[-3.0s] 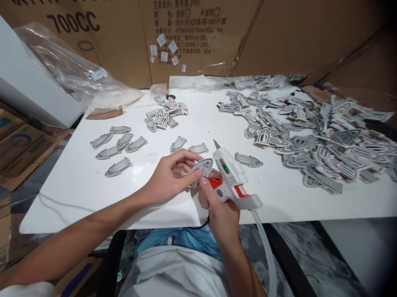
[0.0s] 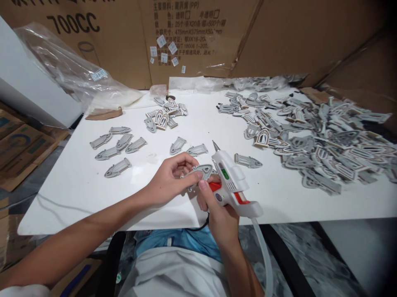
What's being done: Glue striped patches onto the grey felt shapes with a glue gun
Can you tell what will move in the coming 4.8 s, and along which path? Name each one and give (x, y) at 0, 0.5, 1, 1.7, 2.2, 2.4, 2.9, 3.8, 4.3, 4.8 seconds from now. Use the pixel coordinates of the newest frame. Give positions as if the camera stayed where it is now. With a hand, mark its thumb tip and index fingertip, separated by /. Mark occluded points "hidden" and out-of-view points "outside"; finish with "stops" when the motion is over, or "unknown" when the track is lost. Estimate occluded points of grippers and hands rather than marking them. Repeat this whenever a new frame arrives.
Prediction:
white and orange hot glue gun: (231, 181) (227, 181) (231, 181) (234, 181) (235, 181) (234, 181) (236, 182) (239, 182) stops
left hand: (206, 174)/(197, 169) (201, 177)/(196, 171) (202, 173)/(198, 170) (198, 163)/(200, 170) (209, 180)/(199, 171) (203, 173)/(200, 170) (211, 179)/(201, 171) (195, 158)/(189, 158) (196, 178)/(201, 165) (206, 187)/(205, 164)
right hand: (202, 178)/(201, 189) (199, 179)/(198, 189) (202, 177)/(203, 187) (204, 176)/(208, 178) (206, 176)/(207, 182) (206, 176)/(207, 180) (208, 177)/(208, 181) (208, 176)/(210, 182) (210, 173)/(212, 179) (209, 173)/(213, 179)

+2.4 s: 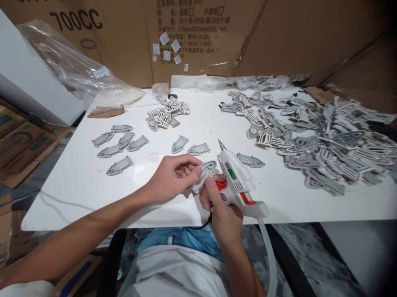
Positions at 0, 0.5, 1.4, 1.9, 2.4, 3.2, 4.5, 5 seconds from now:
white and orange hot glue gun: (237, 181) (239, 181) (242, 182) (243, 180) (244, 180) (255, 187) (243, 179) (240, 177)
grey pointed felt shape: (204, 174) (205, 174) (205, 175) (208, 172) (209, 171) (206, 158) (212, 156) (212, 156)
grey pointed felt shape: (186, 188) (186, 188) (186, 188) hidden hidden hidden (208, 181) (200, 183)
left hand: (206, 172)/(203, 169) (214, 178)/(204, 170) (197, 156)/(191, 156) (199, 177)/(204, 164) (208, 186)/(207, 163) (204, 165)/(206, 153) (205, 176)/(200, 179) (176, 165)/(173, 161)
right hand: (208, 175)/(209, 179) (210, 176)/(210, 180) (211, 175)/(212, 181) (213, 172)/(214, 179) (211, 172)/(215, 178) (231, 177)/(218, 184) (218, 173)/(215, 172) (213, 172)/(216, 174)

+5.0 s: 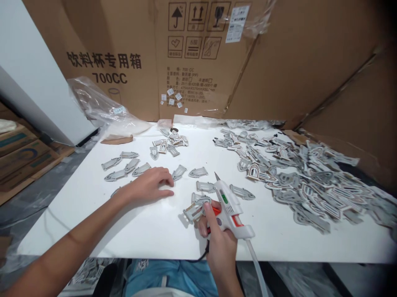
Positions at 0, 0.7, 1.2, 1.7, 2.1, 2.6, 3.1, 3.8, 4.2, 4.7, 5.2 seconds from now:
white and orange hot glue gun: (229, 208) (229, 207) (229, 208) (226, 206) (223, 205) (221, 205) (220, 205) (223, 206) (224, 207) (206, 205) (199, 205)
grey pointed felt shape: (194, 212) (195, 212) (198, 208) (196, 209) (194, 209) (193, 211) (193, 211) (195, 209) (196, 204) (182, 179) (181, 180)
left hand: (173, 193)/(171, 188) (178, 189)/(175, 189) (192, 202)/(189, 202) (188, 203)/(202, 206) (188, 204)/(203, 205) (193, 207)/(201, 207) (192, 207)/(202, 208) (195, 208)/(193, 203) (194, 204)/(191, 201) (182, 180)/(179, 178) (182, 180)/(178, 180)
right hand: (206, 202)/(209, 203) (206, 202)/(209, 203) (208, 199)/(209, 203) (206, 200)/(207, 202) (203, 200)/(203, 203) (202, 201)/(203, 202) (201, 200)/(201, 202) (203, 202)/(202, 202) (204, 200)/(201, 202) (192, 204)/(187, 211) (188, 204)/(186, 213)

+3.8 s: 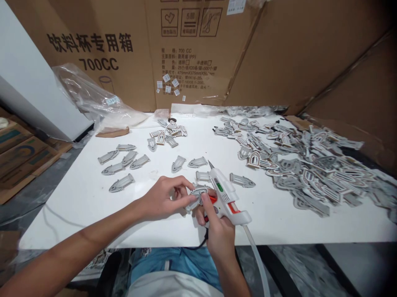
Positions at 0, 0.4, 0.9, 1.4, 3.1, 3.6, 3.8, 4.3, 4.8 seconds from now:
white and orange hot glue gun: (224, 195) (225, 196) (206, 194) (200, 194) (200, 192) (201, 194) (202, 195) (203, 198) (197, 196)
grey pointed felt shape: (196, 199) (196, 193) (182, 170) (181, 170) (179, 164) (173, 163) (170, 163) (171, 167) (175, 171)
left hand: (195, 198)/(193, 193) (195, 193)/(192, 191) (182, 170)/(179, 169) (182, 170)/(178, 171) (176, 171)/(179, 166) (181, 164)/(171, 164) (180, 165)/(174, 156) (179, 166)/(174, 160) (182, 169)/(178, 161)
right hand: (203, 191)/(203, 192) (205, 190)/(202, 191) (192, 194)/(188, 201) (188, 194)/(187, 203) (191, 191)/(190, 201) unknown

